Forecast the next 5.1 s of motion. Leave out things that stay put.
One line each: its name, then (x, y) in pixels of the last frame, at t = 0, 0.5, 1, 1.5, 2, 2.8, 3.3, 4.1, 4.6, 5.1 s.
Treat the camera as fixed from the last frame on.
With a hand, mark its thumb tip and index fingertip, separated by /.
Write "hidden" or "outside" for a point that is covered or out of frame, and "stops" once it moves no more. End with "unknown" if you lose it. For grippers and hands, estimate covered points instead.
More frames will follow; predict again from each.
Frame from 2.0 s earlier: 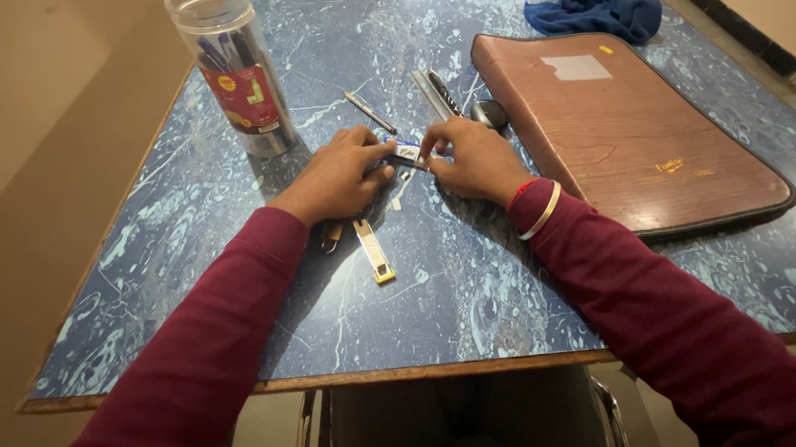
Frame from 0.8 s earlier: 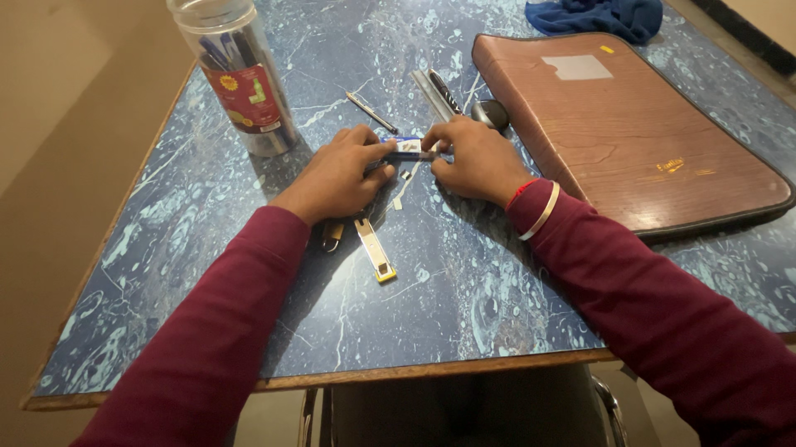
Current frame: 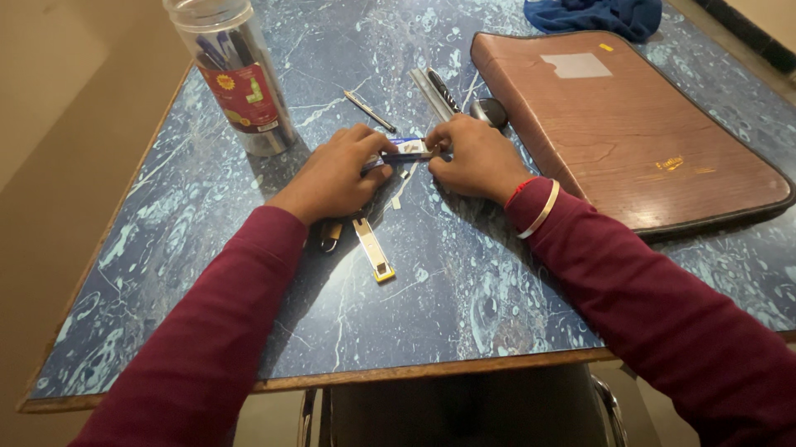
yellow and metal stapler: (369, 243) (369, 243) (369, 243) (369, 243) (369, 243) (369, 243) (369, 243) (369, 243) (369, 243) (366, 224)
blue and white staple box: (407, 149) (405, 151) (402, 153) (398, 146) (397, 146) (405, 144) (420, 130) (423, 140) (424, 155) (422, 162)
small cardboard staple tray: hidden hidden hidden hidden hidden (369, 164) (369, 164) (369, 167) (394, 167) (394, 167)
left hand: (388, 175)/(393, 152) (388, 174)/(393, 156) (388, 170)/(394, 143) (384, 162)/(388, 134) (386, 164)/(386, 138) (405, 174)/(392, 134) (385, 137)/(383, 124) (373, 181)/(381, 146) (371, 161)/(371, 136) (327, 177)/(326, 163)
right hand: (437, 162)/(433, 149) (431, 163)/(432, 150) (427, 161)/(428, 155) (420, 154)/(421, 131) (417, 154)/(412, 133) (425, 128)/(427, 117) (435, 116)/(441, 96) (428, 130)/(422, 113) (409, 168)/(404, 153) (410, 179)/(406, 172)

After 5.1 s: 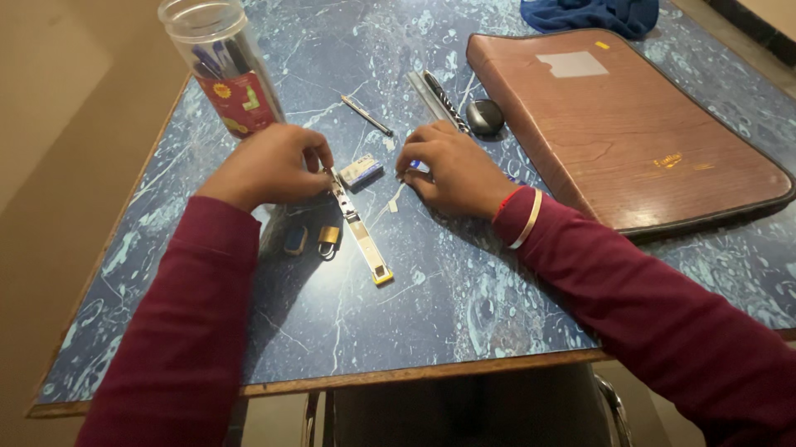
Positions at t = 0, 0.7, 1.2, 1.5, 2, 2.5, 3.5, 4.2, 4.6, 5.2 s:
yellow and metal stapler: (357, 228) (370, 233) (372, 234) (373, 231) (378, 231) (373, 230) (392, 234) (387, 233) stops
left hand: (323, 180)/(323, 166) (364, 187)/(356, 160) (363, 224)/(355, 175) (365, 221)/(357, 173) (372, 207)/(360, 179) (369, 207)/(361, 180) (381, 225)/(369, 181) (371, 205)/(371, 149) (373, 194)/(371, 154) (386, 220)/(368, 158)
right hand: (406, 181)/(402, 174) (406, 186)/(410, 174) (403, 183)/(407, 170) (399, 185)/(405, 172) (401, 184)/(405, 174) (389, 204)/(394, 195) (393, 198)/(392, 186) (385, 184)/(385, 170) stops

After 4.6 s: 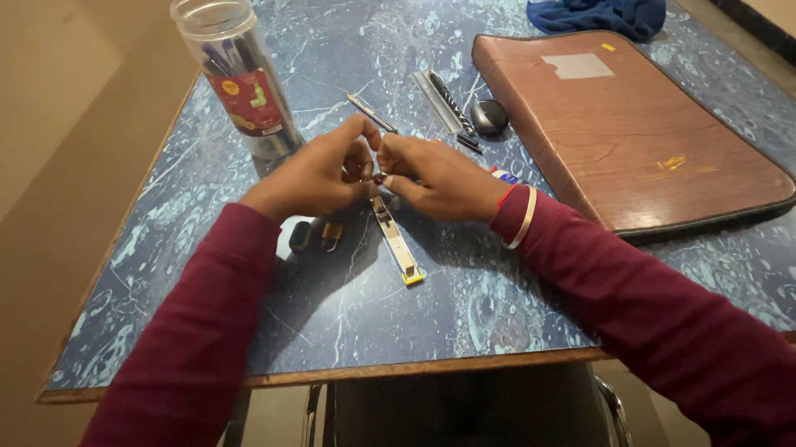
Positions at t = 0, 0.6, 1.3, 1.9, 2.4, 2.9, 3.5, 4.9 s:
left hand: (376, 191)/(375, 151) (389, 217)/(372, 155) (391, 225)/(368, 199) (379, 175)/(367, 197) (375, 179)/(366, 183) (378, 169)/(370, 180) (380, 185)/(377, 187) (376, 181)/(374, 172)

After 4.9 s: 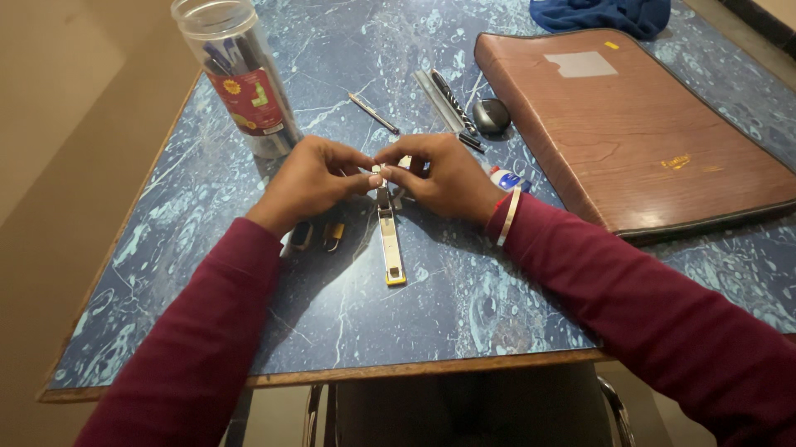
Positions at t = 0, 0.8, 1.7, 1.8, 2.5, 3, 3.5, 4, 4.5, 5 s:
yellow and metal stapler: (387, 223) (387, 223) (385, 222) (386, 222) (375, 218) (367, 197) stops
left hand: (377, 181)/(375, 173) (361, 166)/(357, 160) (372, 184)/(363, 178) (370, 184)/(363, 177) (386, 212)/(356, 201) (366, 210)/(354, 190) stops
right hand: (385, 175)/(375, 163) (384, 184)/(384, 173) (400, 170)/(390, 161) (402, 180)/(390, 171) (393, 181)/(385, 170) (401, 184)/(382, 181) (415, 178)/(393, 180) (420, 172)/(402, 170) (421, 167)/(404, 169) (416, 173)/(412, 169)

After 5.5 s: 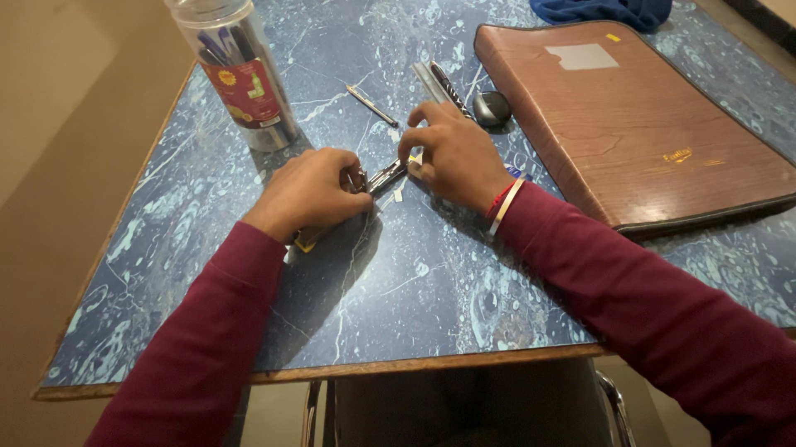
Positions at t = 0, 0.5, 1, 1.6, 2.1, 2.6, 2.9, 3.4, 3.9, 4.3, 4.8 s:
short strip of staples: (398, 196) (398, 196) (398, 196) (396, 193) (403, 157) hidden hidden hidden hidden hidden hidden
right hand: (414, 168)/(407, 161) (404, 159)/(400, 133) (412, 153)/(402, 137) (398, 190)/(393, 183) (407, 161)/(398, 155) (402, 162)/(397, 159) (404, 147)/(398, 140) (408, 143)/(395, 138) (388, 175)/(380, 165) (393, 174)/(381, 173) (404, 171)/(388, 178)

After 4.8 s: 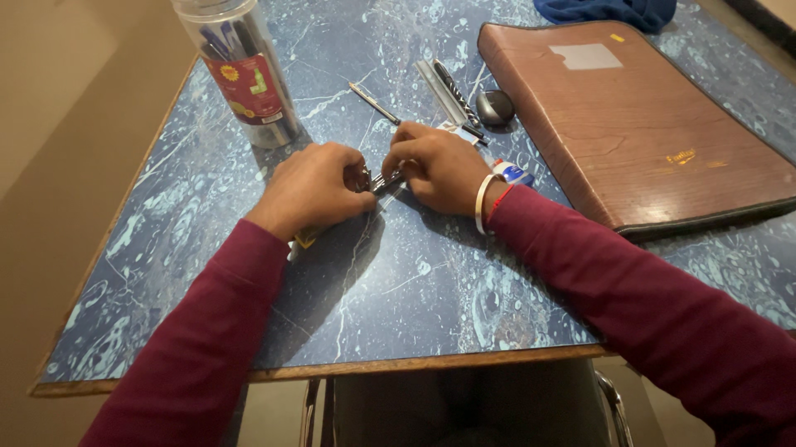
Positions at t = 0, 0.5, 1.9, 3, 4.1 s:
yellow and metal stapler: (373, 186) (373, 187) (382, 182) (382, 178) (387, 174)
left hand: (368, 202)/(356, 186) (367, 203)/(357, 187) (375, 178)/(368, 171) (374, 161)/(371, 158) (382, 174)/(372, 171)
right hand: (406, 170)/(390, 176) (407, 164)/(388, 165) (403, 167)/(381, 153) (386, 169)/(381, 153) (393, 172)/(382, 161)

